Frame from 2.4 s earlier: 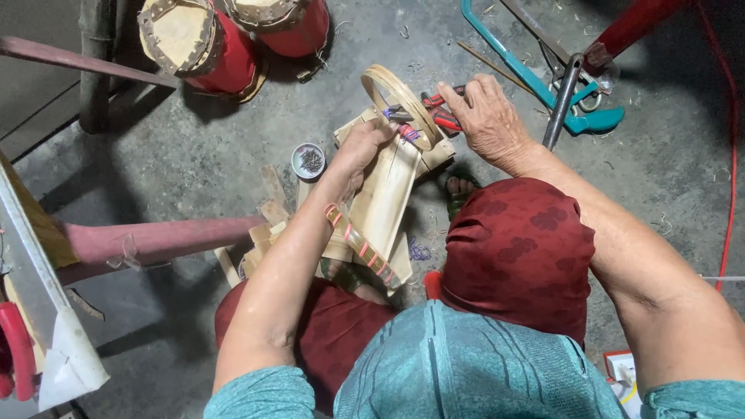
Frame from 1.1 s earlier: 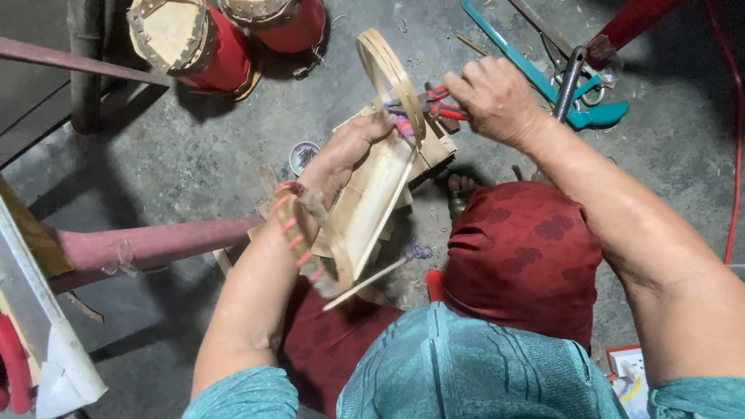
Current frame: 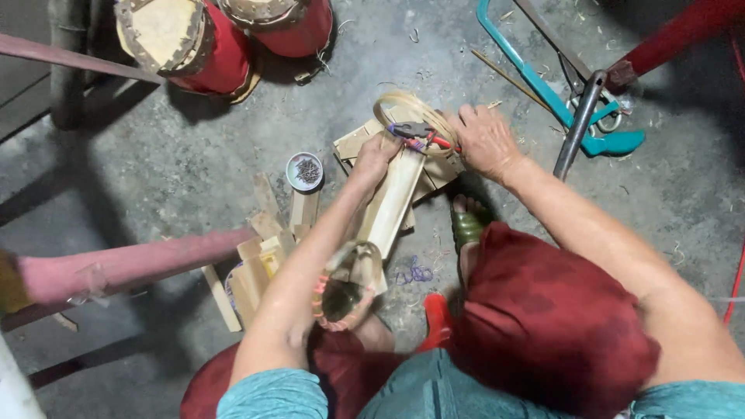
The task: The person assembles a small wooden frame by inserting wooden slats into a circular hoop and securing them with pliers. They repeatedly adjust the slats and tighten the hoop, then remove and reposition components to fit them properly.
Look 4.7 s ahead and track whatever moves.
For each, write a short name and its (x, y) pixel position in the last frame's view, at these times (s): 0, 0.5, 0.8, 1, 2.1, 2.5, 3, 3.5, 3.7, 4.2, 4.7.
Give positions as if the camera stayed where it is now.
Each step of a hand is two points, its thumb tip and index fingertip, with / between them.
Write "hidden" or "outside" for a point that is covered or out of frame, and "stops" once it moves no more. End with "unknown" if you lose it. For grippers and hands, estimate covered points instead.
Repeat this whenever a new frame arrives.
red-handled pliers: (426, 135) (424, 130) (431, 133) (427, 134) (424, 135) (423, 136) (448, 123) (442, 132) (441, 134) (445, 124) (432, 130)
bamboo hoop with purple binding: (416, 123) (414, 120) (402, 111) (395, 107) (414, 114) (419, 125) (432, 122) (439, 118) (436, 116) (417, 111) (394, 104)
bamboo hoop with red stripes and attached slat: (346, 286) (395, 301) stops
pale wooden slat: (397, 201) (401, 195) (389, 195) (387, 194) (396, 194) (401, 198) (425, 166) (416, 183) (413, 185) (398, 179) (399, 176)
tan wooden slat: (372, 207) (380, 196) hidden hidden (370, 184) (366, 195) (364, 192) (347, 171) stops
left hand: (404, 140)/(402, 144) (386, 119)/(397, 130) (391, 122)/(404, 135) (381, 117)/(396, 128) (399, 133)/(399, 140) (401, 140)/(397, 152) (381, 152)/(385, 164) (398, 134)/(386, 114) (410, 126)/(408, 128) (405, 120)/(405, 133) (402, 135)/(408, 138)
right hand: (453, 129)/(452, 121) (447, 125)/(444, 112) (446, 128)/(442, 112) (442, 144)/(439, 125) (454, 154)/(449, 126) (438, 141)/(443, 123) (457, 112)/(460, 105) (466, 156)/(456, 137) (462, 159)/(453, 139) (461, 132)/(460, 108) (448, 132)/(449, 111)

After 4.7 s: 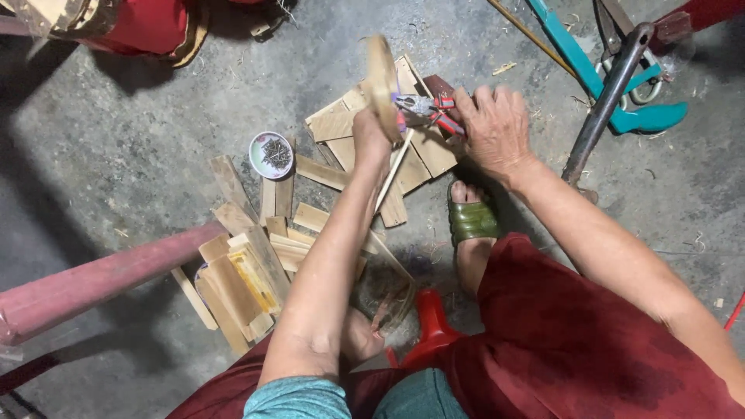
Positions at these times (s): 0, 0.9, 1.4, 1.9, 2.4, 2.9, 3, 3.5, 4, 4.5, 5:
red-handled pliers: (433, 111) (459, 104) (440, 107) (426, 112) (489, 90) (488, 98) (488, 103) (477, 101) (490, 119) (496, 114) (496, 114)
bamboo hoop with purple binding: (384, 90) (392, 117) (414, 139) (414, 139) (414, 139) (414, 139) (414, 139) (445, 140) (427, 100) (443, 100) (472, 95)
pale wooden slat: (393, 172) (342, 195) (359, 157) (359, 157) (359, 157) (359, 157) (363, 150) (386, 145) (373, 172) (391, 174) (399, 177)
left hand: (395, 113)/(402, 117) (377, 111)/(371, 120) (394, 113)/(415, 104) (395, 86)/(397, 93) (265, 149)/(265, 151) (355, 154)/(346, 136) (375, 162)/(363, 134) (393, 159)/(384, 150) (386, 145)/(397, 146) (405, 149)/(411, 148) (413, 154)/(421, 149)
right hand: (452, 112)/(456, 87) (462, 143)/(462, 121) (460, 142)/(454, 117) (454, 145)/(443, 116) (493, 114)/(488, 96) (492, 123)/(492, 111) (492, 124)/(492, 115) (474, 124)/(478, 116) (490, 140)/(508, 99) (447, 114)/(438, 109) (462, 122)/(453, 108)

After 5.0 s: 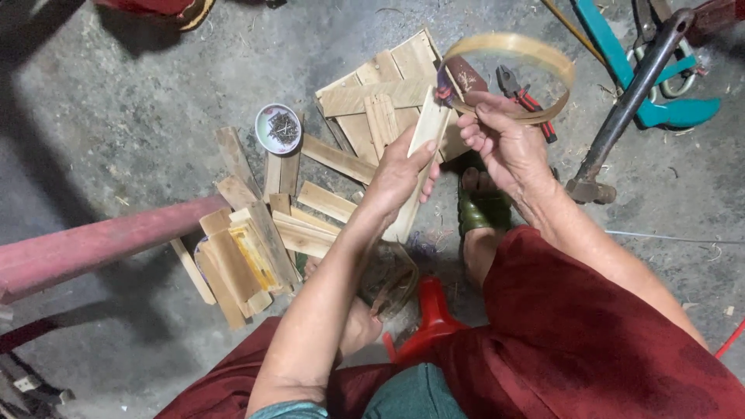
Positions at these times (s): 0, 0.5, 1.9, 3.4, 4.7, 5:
bamboo hoop with purple binding: (506, 79) (502, 95) (446, 155) (506, 85) (493, 104) (455, 109)
pale wooden slat: (418, 165) (423, 177) (427, 172) (424, 135) (376, 145) (353, 157)
left hand: (429, 142)/(437, 136) (436, 146)/(440, 131) (429, 139)/(437, 133) (439, 132)/(448, 131) (386, 134)/(376, 135) (426, 135)/(431, 130)
right hand: (483, 110)/(474, 95) (486, 112)/(477, 97) (470, 120)/(452, 111) (437, 118)/(435, 120) (455, 141)/(452, 118) (442, 143)/(447, 118)

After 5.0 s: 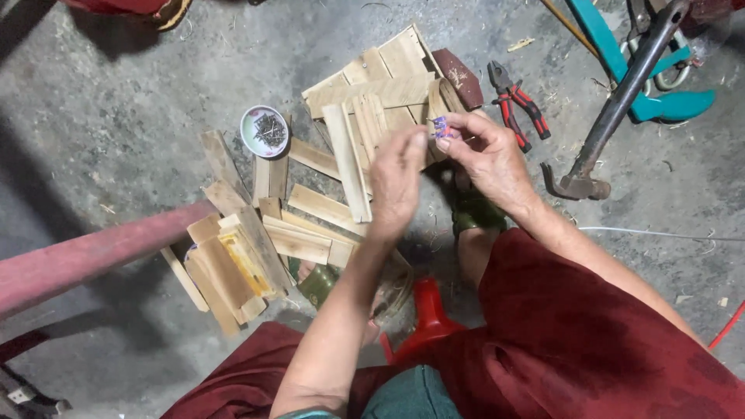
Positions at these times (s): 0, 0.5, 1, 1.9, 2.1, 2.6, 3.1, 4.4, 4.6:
red-handled pliers: (511, 98) (506, 95) (505, 100) (465, 120) (477, 90) (443, 130) (441, 126) (449, 148) (450, 140)
bamboo hoop with purple binding: (446, 116) (401, 114) (405, 110) (398, 109) (395, 109) (391, 112) (379, 114) (413, 129) (397, 118)
left hand: (419, 137)/(424, 132) (392, 115)/(398, 114) (407, 128)/(401, 106) (426, 137)/(421, 107) (425, 137)/(418, 108) (421, 137)/(412, 108) (409, 134)/(355, 84) (359, 112)/(369, 117) (390, 121)/(392, 106)
right hand: (436, 144)/(440, 119) (497, 121)/(526, 82) (504, 121)/(516, 103) (466, 156)/(467, 104) (470, 142)/(484, 80) (446, 164)/(451, 118) (454, 152)/(455, 114) (468, 176)/(448, 165) (468, 171)/(454, 153)

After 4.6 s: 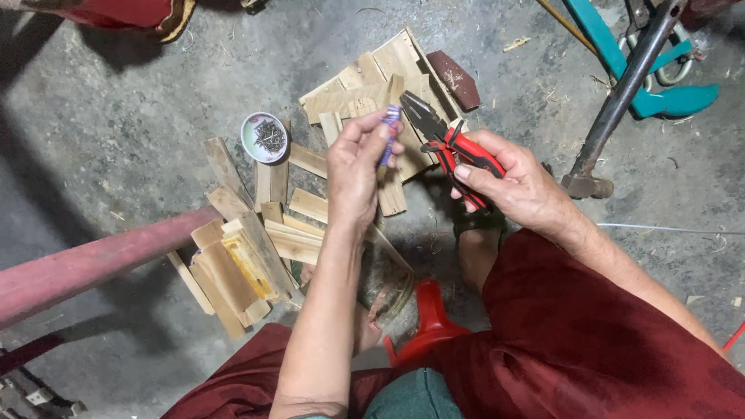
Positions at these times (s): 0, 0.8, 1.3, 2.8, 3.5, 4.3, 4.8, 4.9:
red-handled pliers: (445, 141) (442, 142) (446, 138) (442, 145) (447, 149) (437, 162) (437, 173) (440, 173)
bamboo hoop with purple binding: (392, 120) (370, 116) (363, 120) (376, 120) (408, 129) (417, 155) (333, 131) (259, 126)
left hand: (386, 123)/(387, 108) (398, 138)/(390, 112) (403, 144)/(393, 120) (412, 144)/(403, 123) (362, 125)/(369, 112) (372, 132)/(380, 122) (295, 124)/(296, 125) (216, 113)/(211, 115)
right hand: (464, 171)/(450, 154) (457, 167)/(449, 144) (469, 161)/(455, 137) (454, 169)/(447, 151) (461, 179)/(445, 157) (455, 192)/(440, 171) (464, 193)/(443, 175) (461, 199)/(445, 177)

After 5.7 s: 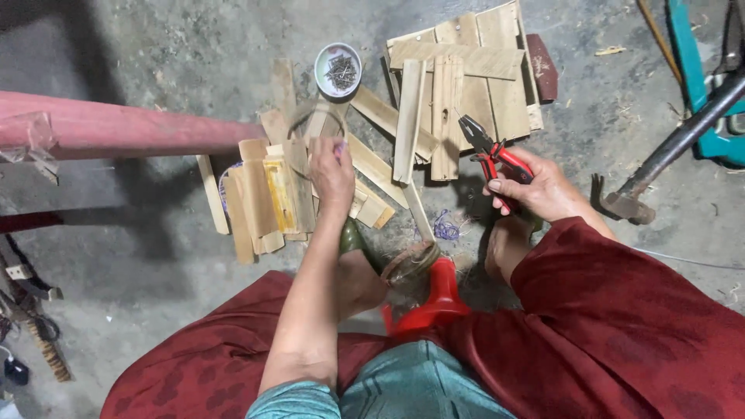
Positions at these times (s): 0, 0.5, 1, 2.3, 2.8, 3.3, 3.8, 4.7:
red-handled pliers: (490, 152) (518, 145) (566, 160) (718, 200) outside outside outside (579, 89)
bamboo hoop with purple binding: (317, 140) (313, 157) (324, 150) stops
left hand: (345, 148)/(345, 145) (378, 184)/(363, 159) (484, 119)/(492, 102) (406, 111)/(405, 109) (346, 109)/(351, 107) (332, 123)/(335, 124) (347, 132)/(347, 131) (375, 135)/(376, 132)
right hand: (493, 186)/(488, 160) (511, 179)/(510, 154) (562, 204)/(561, 173) (740, 214)/(709, 205) (626, 201)/(599, 190) (651, 237)/(619, 225) outside (563, 91)/(581, 105)

